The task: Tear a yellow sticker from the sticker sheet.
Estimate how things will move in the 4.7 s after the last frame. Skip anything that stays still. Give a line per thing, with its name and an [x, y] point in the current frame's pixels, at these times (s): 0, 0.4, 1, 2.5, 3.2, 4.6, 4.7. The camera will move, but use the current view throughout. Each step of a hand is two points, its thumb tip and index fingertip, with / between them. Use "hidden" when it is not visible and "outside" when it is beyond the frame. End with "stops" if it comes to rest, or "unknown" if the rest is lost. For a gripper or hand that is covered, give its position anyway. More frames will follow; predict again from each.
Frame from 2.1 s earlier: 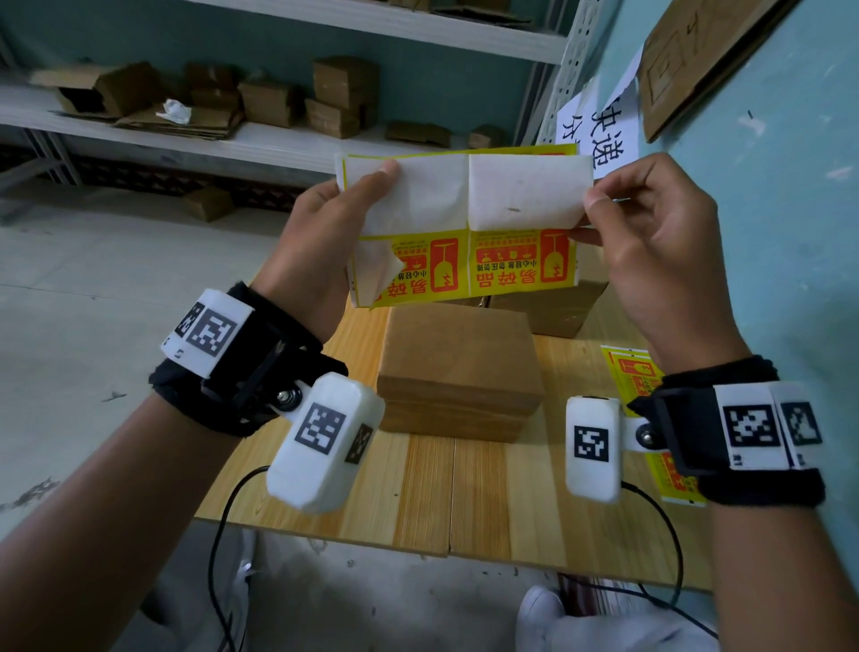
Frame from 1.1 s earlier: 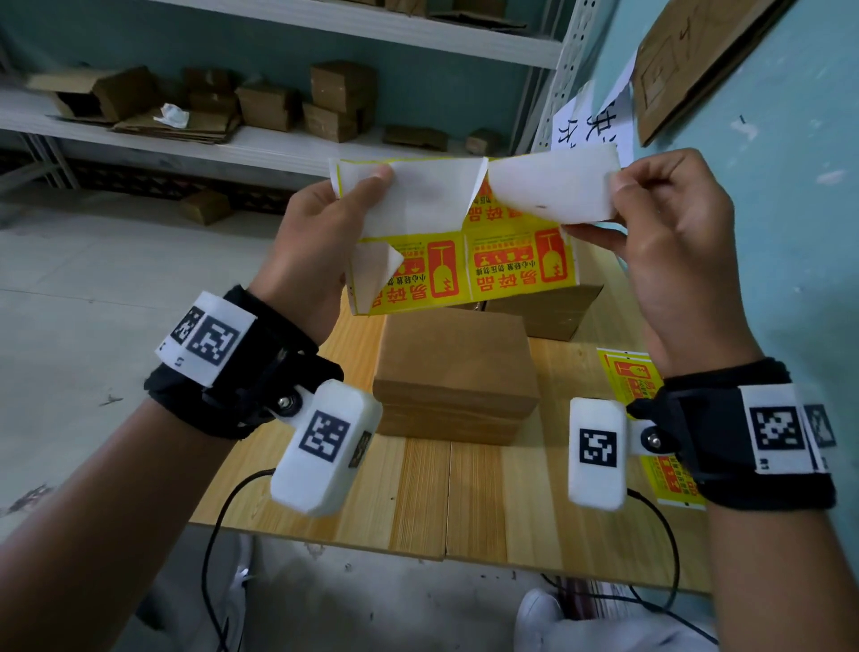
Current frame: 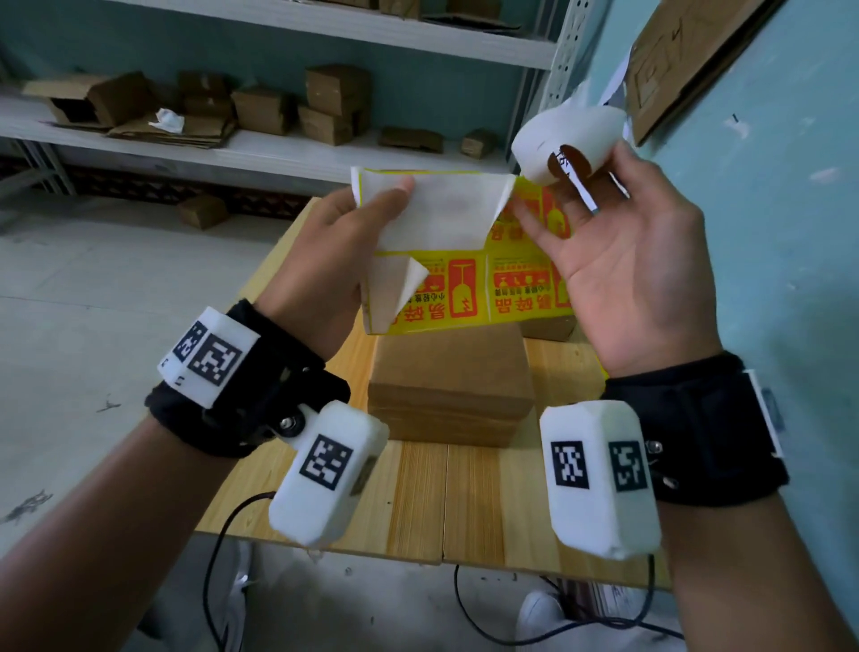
yellow sticker sheet: [463, 255] [474, 326] [483, 367] [435, 353] [389, 337] [280, 357] [273, 357]
yellow fragile sticker: [566, 138] [522, 175] [552, 194] [565, 195] [527, 202] [520, 202] [519, 201]
left hand: [409, 189]/[440, 192] [441, 273]/[465, 223] [462, 317]/[479, 298] [418, 387]/[438, 321] [401, 372]/[416, 309] [299, 375]/[322, 338] [296, 374]/[312, 332]
right hand: [602, 159]/[576, 137] [556, 184]/[542, 168] [578, 208]/[555, 192] [585, 206]/[563, 190] [550, 210]/[533, 198] [545, 204]/[530, 189] [546, 205]/[530, 190]

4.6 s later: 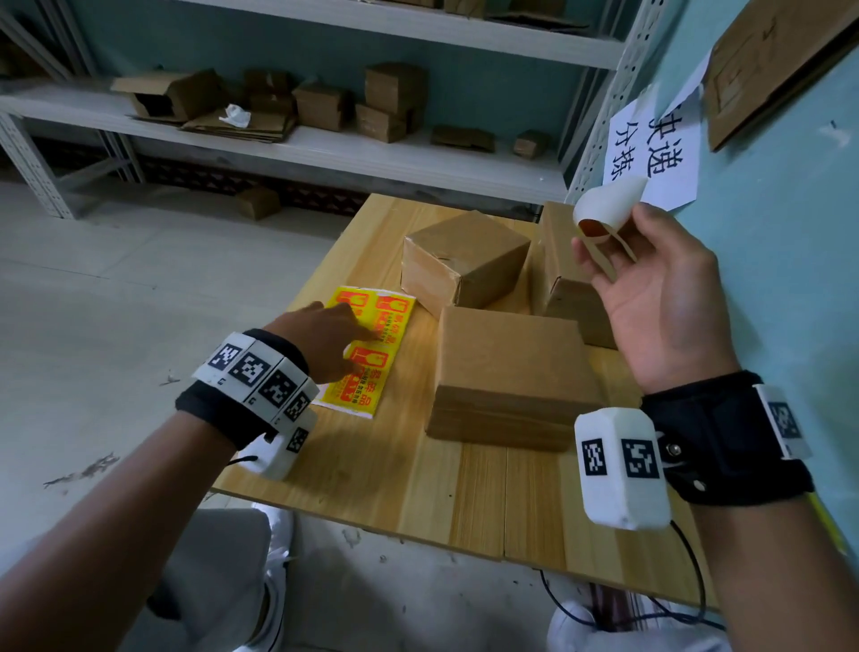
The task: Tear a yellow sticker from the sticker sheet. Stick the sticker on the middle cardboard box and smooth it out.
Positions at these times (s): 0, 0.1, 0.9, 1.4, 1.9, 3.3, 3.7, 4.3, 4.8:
yellow sticker sheet: [368, 347] [360, 346] [345, 325] stops
yellow fragile sticker: [607, 207] [606, 206] [612, 219] [548, 242] [544, 254] [583, 266] [548, 269] [562, 228] [542, 281]
left hand: [365, 365]/[386, 330] [363, 364]/[377, 325] [437, 279]/[483, 262] [566, 216]/[523, 234] [555, 233]/[528, 250] [570, 225]/[545, 208] [566, 242]/[554, 232] [527, 198]/[523, 193] [515, 269]/[484, 260]
right hand: [637, 211]/[616, 195] [638, 211]/[617, 195] [638, 219]/[625, 204] [562, 234]/[563, 233] [543, 257]/[546, 247] [603, 251]/[602, 237] [554, 269]/[597, 203] [585, 248]/[611, 232] [568, 281]/[578, 269]

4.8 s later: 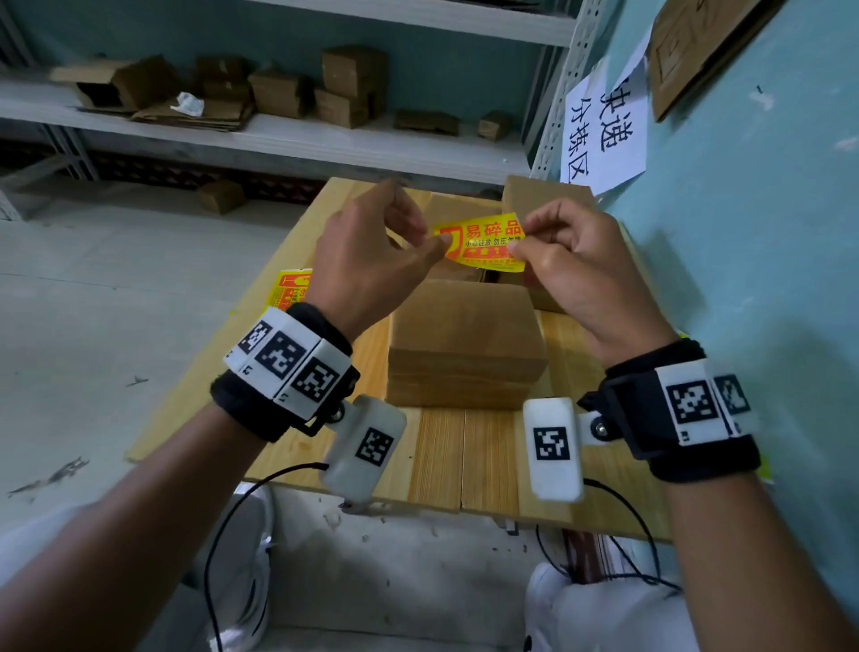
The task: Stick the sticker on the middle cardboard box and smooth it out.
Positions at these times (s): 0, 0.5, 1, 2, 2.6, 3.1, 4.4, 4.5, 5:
yellow fragile sticker: [481, 242] [478, 277] [469, 300] [467, 301] [467, 303] [466, 305] stops
left hand: [454, 231]/[425, 225] [458, 271]/[425, 256] [467, 278]/[435, 262] [468, 271]/[447, 266] [468, 273]/[445, 268] [466, 278]/[443, 270] [435, 286]/[420, 269] [435, 281]/[423, 260] [434, 275]/[427, 266]
right hand: [506, 240]/[513, 228] [494, 270]/[520, 261] [473, 284]/[504, 269] [471, 287]/[495, 279] [467, 286]/[497, 280] [472, 295]/[497, 284] [490, 293]/[518, 263] [491, 295]/[517, 266] [500, 291]/[508, 276]

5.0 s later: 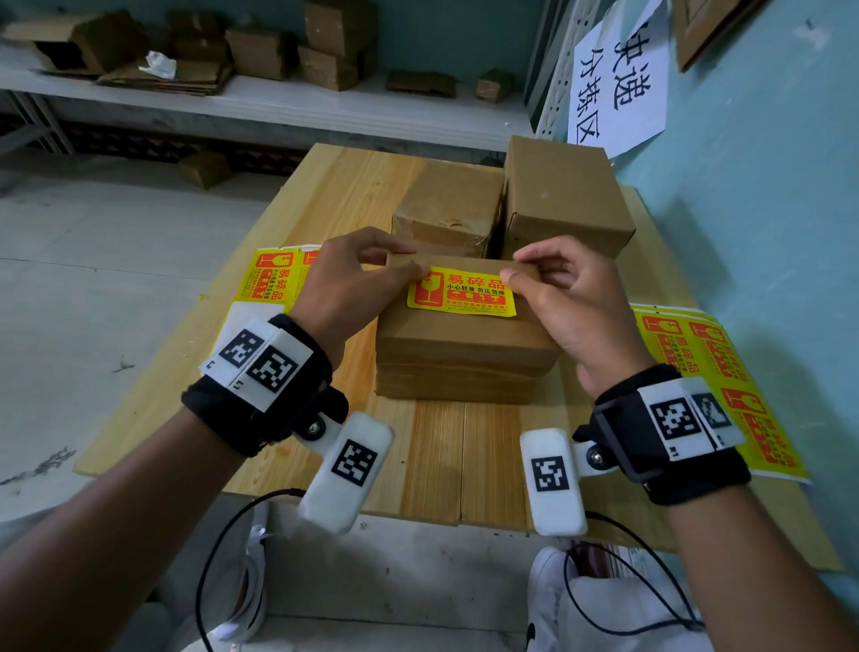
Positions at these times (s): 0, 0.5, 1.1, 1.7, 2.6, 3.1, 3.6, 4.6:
yellow fragile sticker: [462, 292] [460, 295] [460, 291] [461, 296] [463, 296] [466, 296] [463, 278] [362, 156]
flat brown cardboard box: [463, 332] [463, 332] [463, 332] [463, 332] [463, 332] [470, 335] [479, 283] [383, 161]
left hand: [428, 253]/[420, 242] [427, 275]/[422, 247] [456, 282]/[426, 249] [426, 248]/[429, 253] [433, 253]/[434, 259] [429, 289]/[432, 246] [407, 246]/[424, 236] [294, 156]/[317, 149]
right hand: [505, 270]/[515, 252] [500, 296]/[509, 256] [469, 297]/[502, 254] [512, 263]/[506, 258] [494, 269]/[505, 256] [516, 307]/[513, 260] [546, 263]/[548, 196] [461, 180]/[518, 127]

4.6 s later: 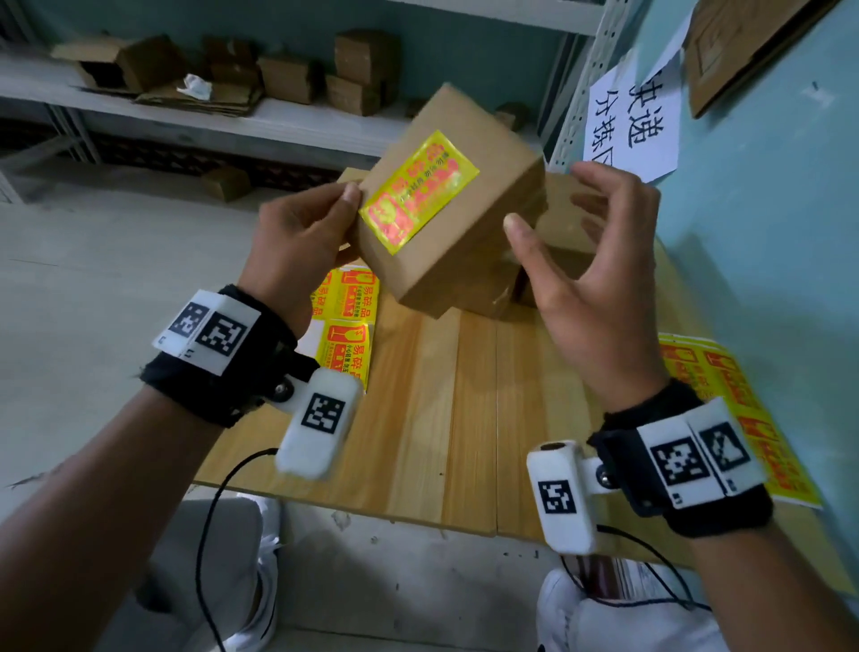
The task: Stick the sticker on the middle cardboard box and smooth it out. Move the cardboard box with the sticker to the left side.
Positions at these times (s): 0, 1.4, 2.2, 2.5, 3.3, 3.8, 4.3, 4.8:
yellow sticker sheet: [344, 320] [344, 320] [344, 320] [344, 320] [344, 320] [333, 327] [335, 325] [325, 328]
yellow fragile sticker: [419, 192] [374, 181] stops
flat brown cardboard box: [450, 202] [361, 208] stops
small taped cardboard box: [490, 289] [490, 289] [490, 289] [445, 258] [436, 343] [448, 365] [462, 349] [470, 333]
large brown cardboard box: [564, 235] [564, 235] [564, 235] [564, 235] [564, 235] [564, 235] [564, 235] [621, 284]
left hand: [362, 191]/[380, 185] [353, 227]/[351, 174] [348, 221]/[307, 174] [340, 215]/[305, 174] [312, 278]/[332, 268] [347, 345]/[354, 321] [352, 351]/[357, 313] [347, 376]/[353, 317]
right hand: [519, 222]/[568, 177] [387, 223]/[385, 177] [392, 201]/[430, 145] [456, 223]/[469, 203] [448, 291]/[453, 255] [453, 313]/[465, 260] [448, 321]/[516, 255] [582, 269]/[587, 255]

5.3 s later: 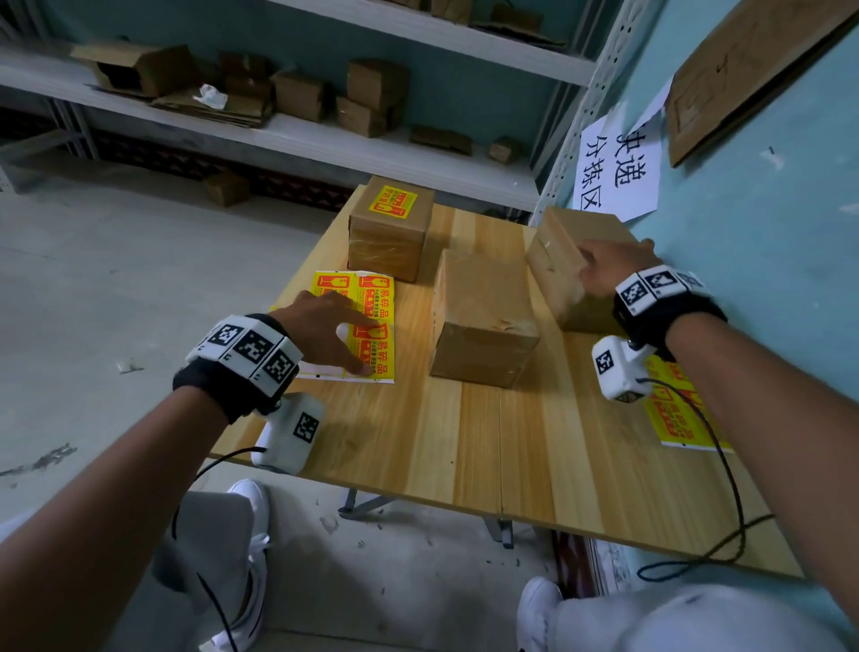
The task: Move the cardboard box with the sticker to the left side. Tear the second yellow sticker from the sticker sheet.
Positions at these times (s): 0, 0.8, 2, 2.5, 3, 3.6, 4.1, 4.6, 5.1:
yellow sticker sheet: [352, 323] [359, 322] [487, 219] [501, 229] [494, 215] [519, 207] [489, 236] [496, 223] [495, 239]
large brown cardboard box: [584, 263] [648, 247] stops
left hand: [372, 370]/[376, 319] [351, 368]/[359, 323] [520, 232]/[505, 210] [536, 227]/[518, 200] [518, 228]/[511, 203] [528, 231]/[528, 220] [522, 245]/[523, 226] [525, 232]/[532, 224] [519, 231]/[529, 224]
right hand: [585, 270]/[578, 259] [491, 279]/[505, 246] [546, 226]/[533, 224] [566, 227]/[564, 252] [565, 222]/[589, 209] [540, 233]/[543, 240] [528, 247]/[529, 211] [535, 241]/[550, 218] [540, 241]/[547, 241]

